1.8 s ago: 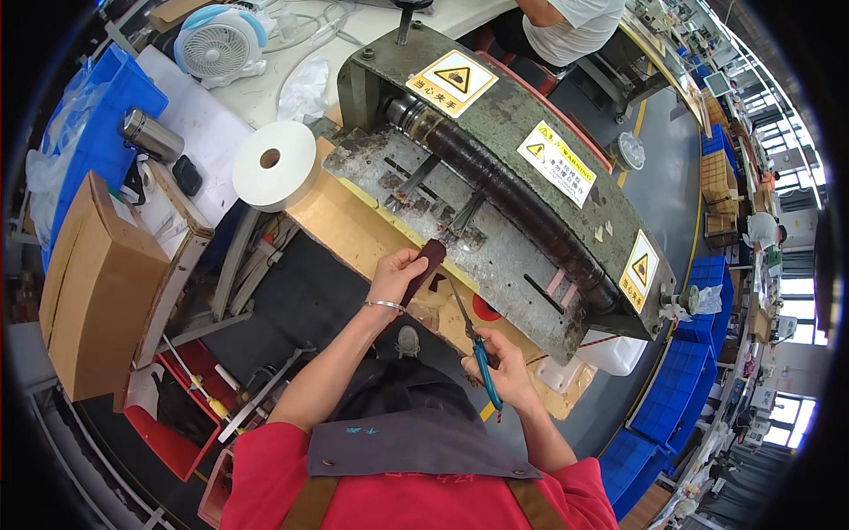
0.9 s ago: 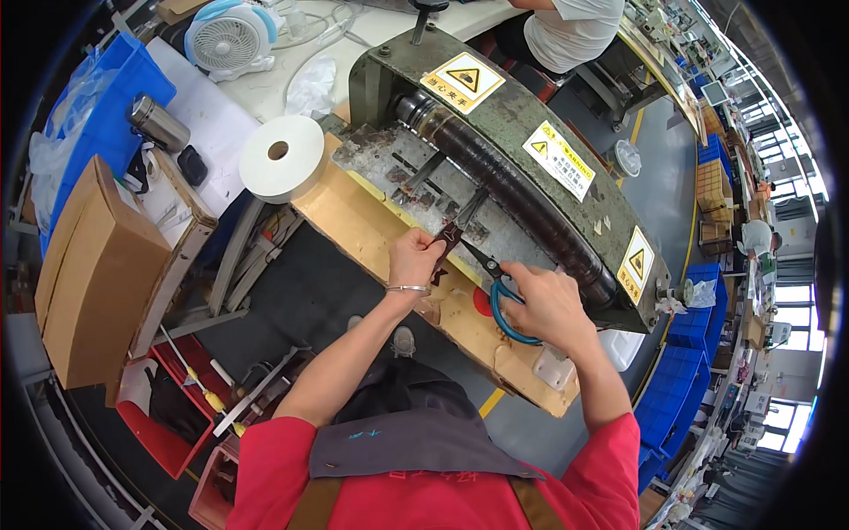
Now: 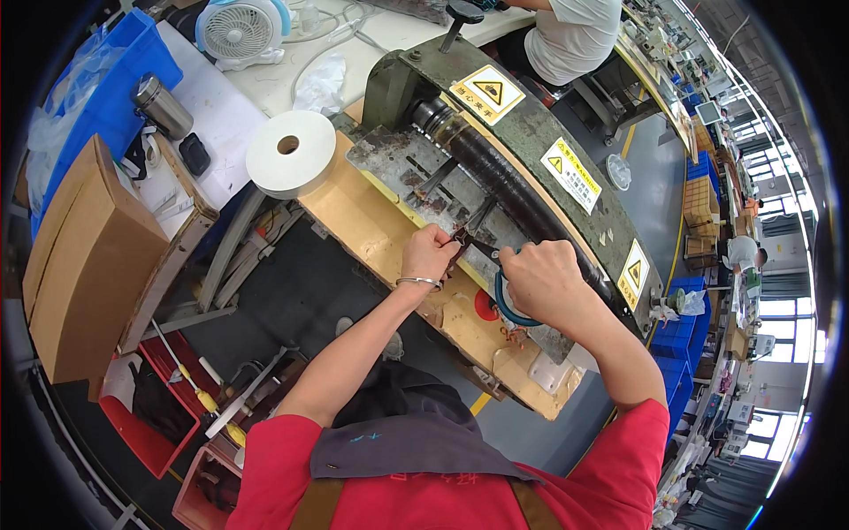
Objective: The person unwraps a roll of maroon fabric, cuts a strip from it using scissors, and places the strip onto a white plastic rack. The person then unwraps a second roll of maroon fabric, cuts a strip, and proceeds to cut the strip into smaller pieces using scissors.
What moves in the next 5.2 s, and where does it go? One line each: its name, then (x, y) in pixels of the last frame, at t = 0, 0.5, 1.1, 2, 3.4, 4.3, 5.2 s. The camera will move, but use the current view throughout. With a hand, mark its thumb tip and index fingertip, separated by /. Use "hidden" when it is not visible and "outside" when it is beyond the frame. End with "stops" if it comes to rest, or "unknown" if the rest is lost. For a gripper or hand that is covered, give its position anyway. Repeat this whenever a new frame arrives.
teal-handled scissors: (500, 270) (496, 274) (507, 251) (511, 211) (492, 258) (493, 245) (488, 245)
left hand: (457, 243)/(449, 247) (450, 244)/(447, 237) (454, 244)/(450, 238) (454, 253)/(454, 260) (449, 258)/(448, 267) (448, 264)/(450, 270) (453, 256)/(448, 269)
right hand: (524, 280)/(522, 271) (518, 284)/(518, 277) (530, 250)/(526, 244) (509, 246)/(509, 244) (504, 242)/(481, 251) (508, 228)/(484, 236) (503, 230)/(480, 236)

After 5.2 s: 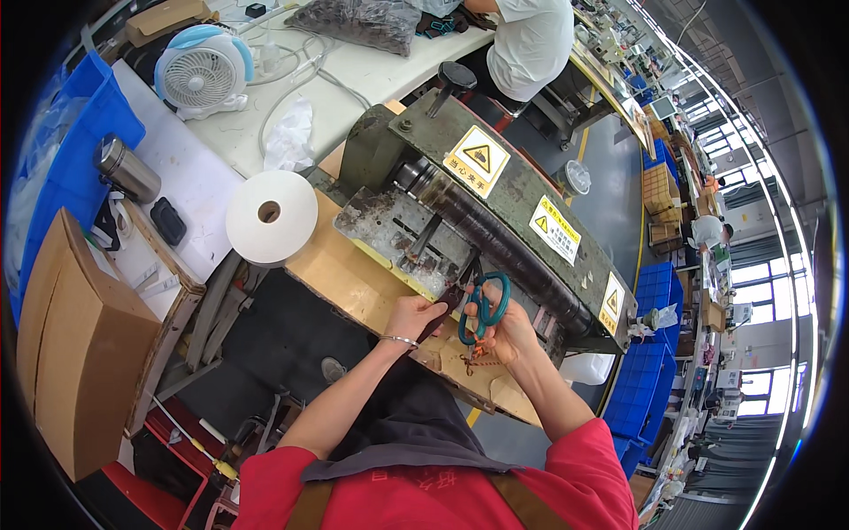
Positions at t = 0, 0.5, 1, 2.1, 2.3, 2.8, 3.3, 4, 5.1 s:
teal-handled scissors: (480, 298) (484, 298) (471, 343) (489, 398) (490, 400) (486, 404) (487, 407) (432, 416) (422, 424)
maroon fabric strip: (447, 302) (446, 304) (440, 308) (415, 329) stops
left hand: (444, 305)/(440, 317) (446, 304)/(441, 317) (426, 320)/(417, 322) (496, 201)/(500, 189) (496, 201)/(500, 190) (491, 199)/(494, 187) (500, 199)/(503, 185) (299, 357)/(301, 357) (290, 421)/(286, 420)
right hand: (493, 283)/(471, 289) (497, 283)/(475, 291) (469, 355)/(465, 334) (490, 417)/(487, 390) (490, 417)/(488, 390) (488, 420)/(487, 392) (487, 424)/(487, 395) (439, 439)/(422, 412) (423, 438)/(412, 420)

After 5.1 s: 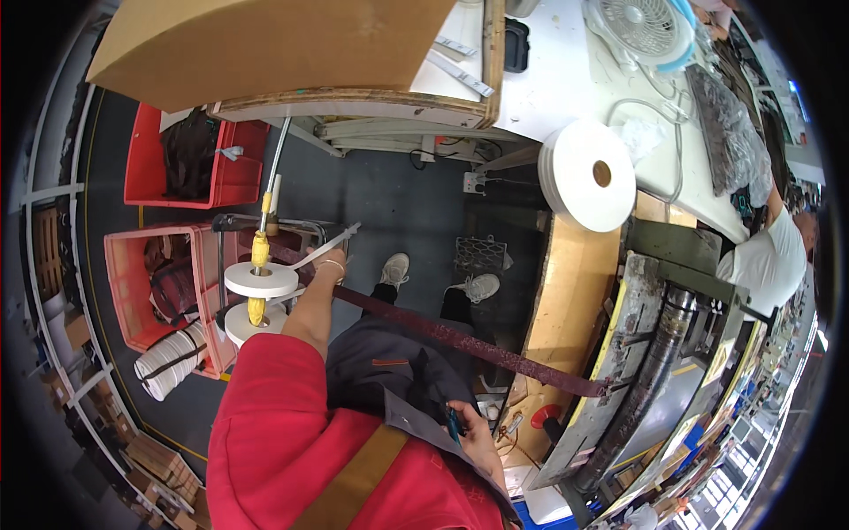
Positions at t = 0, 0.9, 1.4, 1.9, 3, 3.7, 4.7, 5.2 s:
teal-handled scissors: (452, 419) (451, 306) (467, 352) (515, 405) (531, 394) (499, 429) (509, 436) (511, 436)
maroon fabric strip: (295, 257) (428, 291) (500, 319) (561, 350) (554, 356) (539, 399) (530, 403) (531, 405)
left hand: (340, 265)/(337, 259) (424, 284)/(428, 279) (496, 319)/(502, 313) (555, 348)/(562, 346) (553, 360)/(547, 361) (538, 403)/(529, 405) (527, 407)/(520, 406) (530, 410)/(524, 408)
right hand: (440, 428)/(448, 406) (432, 300)/(455, 294) (450, 340)/(484, 331) (506, 410)/(515, 379) (532, 392)/(534, 362) (502, 421)/(495, 410) (514, 438)/(503, 417) (507, 430)/(509, 421)

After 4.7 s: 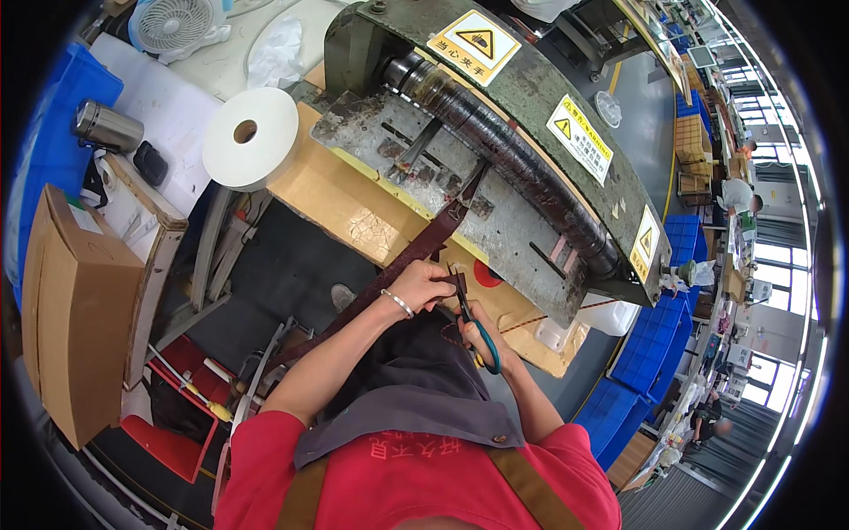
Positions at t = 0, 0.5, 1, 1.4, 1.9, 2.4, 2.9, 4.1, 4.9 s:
teal-handled scissors: (474, 322) (479, 319) (483, 313) (482, 321) (449, 277) (461, 299) (467, 285) (440, 219) (425, 233)
maroon fabric strip: (454, 282) (454, 284) (457, 276) (438, 295) (359, 232) (376, 213) (389, 198) (401, 188) (398, 188)
left hand: (454, 288)/(452, 293) (457, 288)/(454, 292) (462, 288)/(458, 291) (443, 294)/(436, 290) (367, 224)/(372, 221) (378, 204)/(381, 208) (388, 191)/(385, 198) (396, 188)/(393, 197) (393, 196)/(389, 204)
right hand: (466, 325)/(459, 312) (462, 323)/(466, 310) (466, 315)/(472, 307) (449, 328)/(466, 304) (418, 281)/(437, 254) (431, 306)/(446, 278) (449, 293)/(460, 267) (427, 197)/(422, 220) (421, 212)/(410, 233)

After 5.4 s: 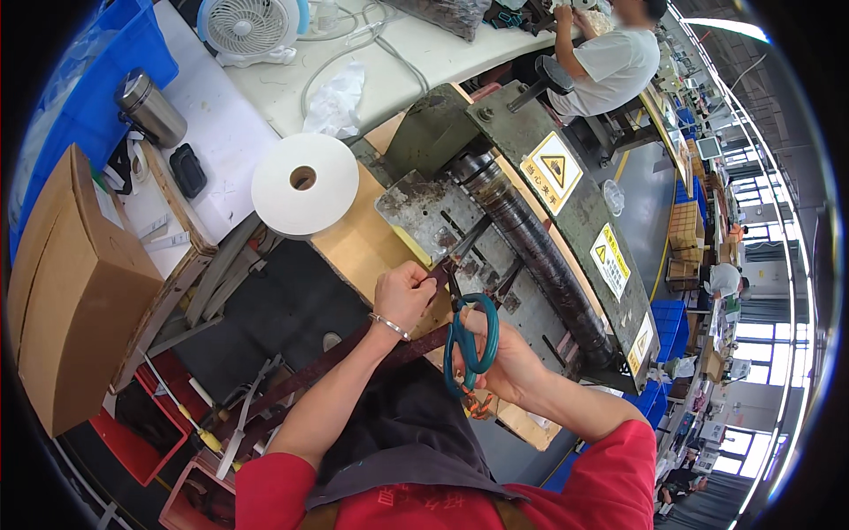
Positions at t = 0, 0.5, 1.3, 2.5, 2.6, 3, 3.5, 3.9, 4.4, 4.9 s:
teal-handled scissors: (466, 325) (457, 328) (449, 325) (453, 323) (450, 324) (444, 328) (444, 328) (447, 322) (461, 338) (462, 340)
right hand: (469, 309)/(449, 320) (462, 314)/(443, 323) (463, 308)/(441, 320) (468, 309)/(438, 315) (465, 312)/(434, 318) (460, 312)/(429, 323) (462, 311)/(431, 319) (461, 308)/(430, 315) (479, 329)/(448, 329) (474, 328)/(446, 327)

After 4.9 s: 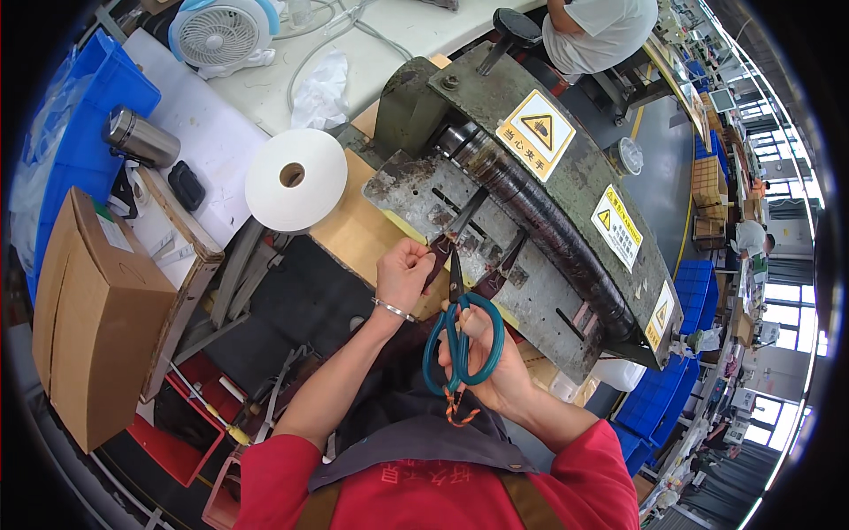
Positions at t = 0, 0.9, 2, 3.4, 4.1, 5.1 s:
teal-handled scissors: (460, 322) (448, 313) (498, 297) (482, 281) (500, 291) (490, 314)
maroon fabric strip: (435, 257) (436, 259) (442, 250) (444, 249) (421, 274) (393, 292)
right hand: (470, 309)/(445, 309) (459, 296)/(435, 308) (500, 281)/(472, 290) (487, 258)/(474, 280) (502, 281)/(492, 287) (501, 298)/(482, 301)

